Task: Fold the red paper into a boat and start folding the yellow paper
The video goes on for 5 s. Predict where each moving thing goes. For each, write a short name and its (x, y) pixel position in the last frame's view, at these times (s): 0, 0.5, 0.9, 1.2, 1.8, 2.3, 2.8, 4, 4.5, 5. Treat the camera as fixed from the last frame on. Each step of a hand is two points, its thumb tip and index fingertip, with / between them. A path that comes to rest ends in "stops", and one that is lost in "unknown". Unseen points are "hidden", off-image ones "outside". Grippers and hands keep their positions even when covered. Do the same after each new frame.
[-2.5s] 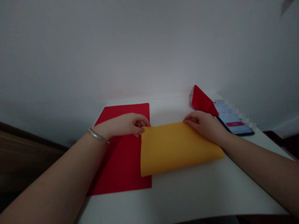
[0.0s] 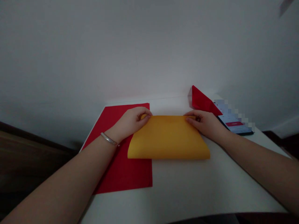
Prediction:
yellow paper sheet: (168, 136) (168, 135) (170, 138) (170, 138) (170, 136) (169, 134) (168, 134) (167, 131) (167, 130) (168, 126)
left hand: (149, 117)/(151, 118) (150, 115)/(155, 113) (150, 120)/(153, 120) (148, 120)/(152, 119) (154, 126)/(149, 128) (165, 141)/(158, 125) (164, 139)/(163, 124) (170, 148)/(164, 123) (165, 151)/(163, 123) (162, 142)/(164, 123)
right hand: (186, 119)/(184, 118) (187, 118)/(183, 115) (188, 117)/(184, 115) (189, 117)/(185, 118) (188, 116)/(182, 119) (189, 116)/(181, 117) (183, 120)/(180, 118) (172, 143)/(164, 130) (170, 152)/(160, 134) (170, 144)/(161, 129)

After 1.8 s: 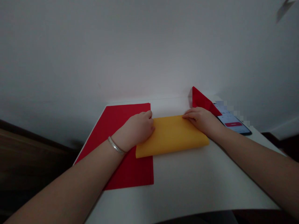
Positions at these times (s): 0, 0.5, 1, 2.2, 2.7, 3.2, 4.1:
yellow paper sheet: (170, 135) (169, 133) (168, 132) (167, 130) (167, 129) (168, 125) (167, 126)
left hand: (154, 124)/(149, 127) (165, 139)/(158, 124) (164, 137)/(163, 123) (170, 146)/(164, 123) (165, 148)/(163, 122) (162, 140)/(164, 122) (162, 142)/(165, 123)
right hand: (187, 116)/(181, 118) (188, 116)/(180, 117) (182, 120)/(180, 118) (172, 141)/(164, 129) (169, 150)/(160, 133) (170, 142)/(161, 128) (173, 147)/(165, 146)

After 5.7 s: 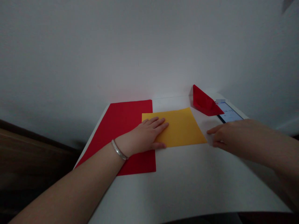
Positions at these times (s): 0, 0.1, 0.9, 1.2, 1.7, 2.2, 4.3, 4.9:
left hand: (165, 145)/(168, 124) (165, 145)/(168, 124) (176, 158)/(171, 142) (181, 164)/(169, 141) (170, 158)/(152, 152) (156, 153)/(147, 162) (157, 149)/(162, 127) (173, 144)/(171, 125)

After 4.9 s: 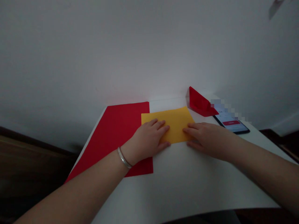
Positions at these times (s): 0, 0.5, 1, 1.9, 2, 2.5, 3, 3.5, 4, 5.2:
yellow paper sheet: (168, 126) (168, 126) (168, 126) (170, 128) (171, 129) (185, 136) (185, 135) (185, 136) (186, 135) (185, 139)
left hand: (171, 145)/(169, 127) (171, 143)/(171, 127) (168, 138)/(168, 126) (160, 135)/(169, 137) (160, 139)/(170, 137) (177, 168)/(182, 156) (168, 158)/(177, 155) (170, 133)/(169, 126) (175, 142)/(174, 135) (186, 155)/(171, 136)
right hand: (188, 140)/(185, 134) (188, 139)/(182, 128) (195, 133)/(190, 132) (193, 145)/(184, 145) (192, 145)/(186, 149) (188, 129)/(191, 132) (183, 127)/(186, 129) (182, 126)/(181, 127) (183, 123)/(181, 124) (179, 126)/(178, 129)

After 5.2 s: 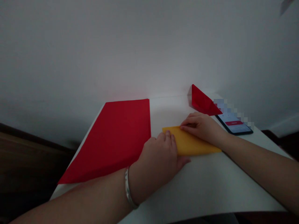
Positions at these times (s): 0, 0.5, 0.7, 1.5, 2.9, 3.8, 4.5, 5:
yellow paper sheet: (189, 140) (188, 140) (189, 141) (189, 141) (189, 141) (189, 141) (186, 136) (178, 127)
left hand: (189, 159)/(173, 137) (183, 148)/(170, 136) (183, 145)/(171, 134) (173, 142)/(171, 132) (178, 144)/(173, 132) (178, 145)/(179, 134) (177, 144)/(178, 130) (167, 131)/(170, 121)
right hand: (181, 126)/(181, 128) (181, 127)/(180, 127) (182, 126)/(180, 127) (182, 126)/(181, 127) (182, 126)/(182, 127) (201, 125)/(197, 127) (184, 154)/(177, 156) (178, 143)/(166, 140)

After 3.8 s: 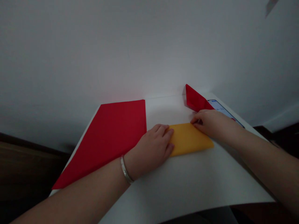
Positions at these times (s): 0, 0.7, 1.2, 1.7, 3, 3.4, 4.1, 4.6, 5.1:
yellow paper sheet: (184, 139) (181, 134) (173, 126) (173, 125) (172, 126) (172, 126) (171, 126) (170, 122) (170, 122)
left hand: (174, 143)/(174, 132) (173, 142)/(173, 129) (163, 130)/(165, 121) (158, 138)/(163, 127) (155, 137)/(164, 125) (154, 137)/(164, 125) (154, 137)/(165, 127) (161, 136)/(164, 121) (157, 135)/(156, 118)
right hand: (195, 124)/(192, 126) (179, 152)/(173, 153) (173, 141)/(162, 139) (171, 145)/(160, 141) (178, 144)/(174, 145) (187, 146)/(192, 146) (194, 142)/(203, 141) (175, 146)/(165, 134) (180, 148)/(176, 136)

